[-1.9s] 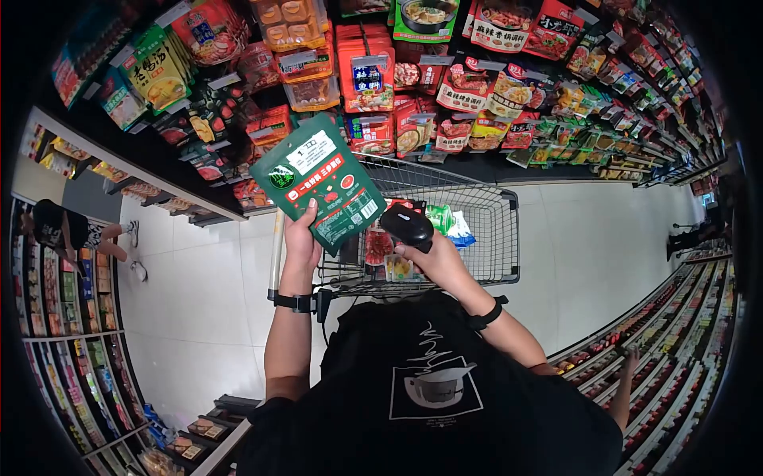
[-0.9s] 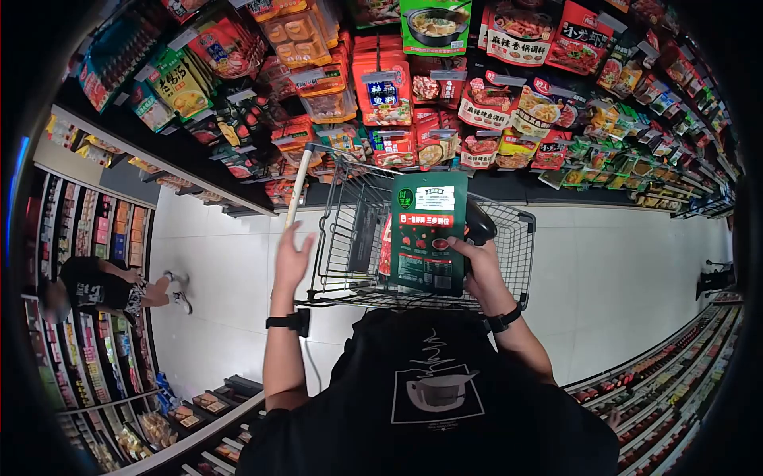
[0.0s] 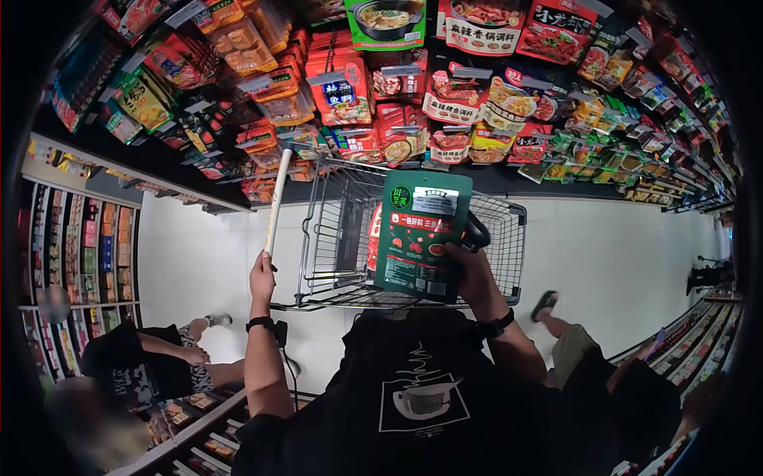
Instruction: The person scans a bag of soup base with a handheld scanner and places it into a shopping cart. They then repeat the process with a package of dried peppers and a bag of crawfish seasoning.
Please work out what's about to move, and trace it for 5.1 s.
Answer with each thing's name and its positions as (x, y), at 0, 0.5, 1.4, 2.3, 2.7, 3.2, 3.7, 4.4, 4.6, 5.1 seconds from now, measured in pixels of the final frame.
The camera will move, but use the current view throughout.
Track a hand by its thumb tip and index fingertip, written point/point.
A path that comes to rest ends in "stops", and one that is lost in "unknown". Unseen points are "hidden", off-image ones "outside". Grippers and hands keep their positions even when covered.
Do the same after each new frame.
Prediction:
green crawfish seasoning bag: (422, 234) (426, 234) (369, 231) (254, 268) (293, 263) (352, 292) (383, 291) (333, 353) (301, 386) (240, 439)
black handheld barcode scanner: (476, 231) (478, 227) (420, 205) (362, 239) (385, 231) (436, 241) (448, 230) (372, 298) (321, 347) (247, 428)
wire shopping cart: (403, 238) (422, 231) (458, 226) stops
left hand: (265, 253)/(267, 250) (301, 257)/(293, 250) (372, 304)/(331, 241) (255, 311)/(256, 291) (290, 312)/(288, 288) (327, 322)/(322, 295) (349, 345)/(358, 317) (337, 380)/(335, 367) (311, 408)/(308, 397) (262, 450)/(261, 446)
right hand: (450, 245)/(445, 225) (452, 242)/(444, 223) (391, 237)/(388, 200) (341, 263)/(345, 249) (365, 252)/(364, 237) (404, 276)/(409, 243) (425, 264)/(426, 226) (354, 329)/(357, 311) (313, 376)/(313, 345) (257, 447)/(255, 437)

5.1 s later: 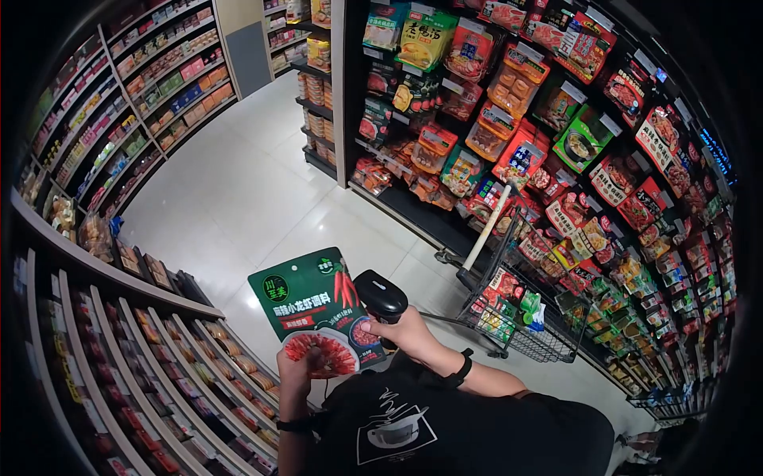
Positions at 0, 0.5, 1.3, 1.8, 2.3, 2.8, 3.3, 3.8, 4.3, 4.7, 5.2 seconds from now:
green crawfish seasoning bag: (317, 314) (264, 310) (253, 176) (267, 159) (265, 144) (262, 146) (264, 154) (305, 192) (353, 263) (391, 276) (467, 261)
black handheld barcode scanner: (380, 296) (312, 285) (295, 168) (305, 156) (297, 151) (284, 155) (287, 167) (329, 227) (374, 315) (404, 328) (481, 306)
left hand: (316, 347)/(316, 343) (270, 347)/(264, 335) (248, 208)/(246, 202) (253, 181)/(255, 178) (244, 162)/(251, 160) (240, 160)/(249, 160) (242, 167)/(249, 168) (274, 202)/(285, 201) (315, 265)/(328, 262) (356, 270)/(366, 271) (438, 252)/(442, 256)
right hand: (365, 326)/(367, 316) (306, 314)/(308, 306) (282, 187)/(288, 182) (289, 170)/(296, 167) (276, 159)/(284, 160) (262, 160)/(269, 162) (265, 171)/(272, 173) (301, 220)/(314, 222) (347, 297)/(361, 300) (379, 307)/(396, 310) (456, 285)/(473, 291)

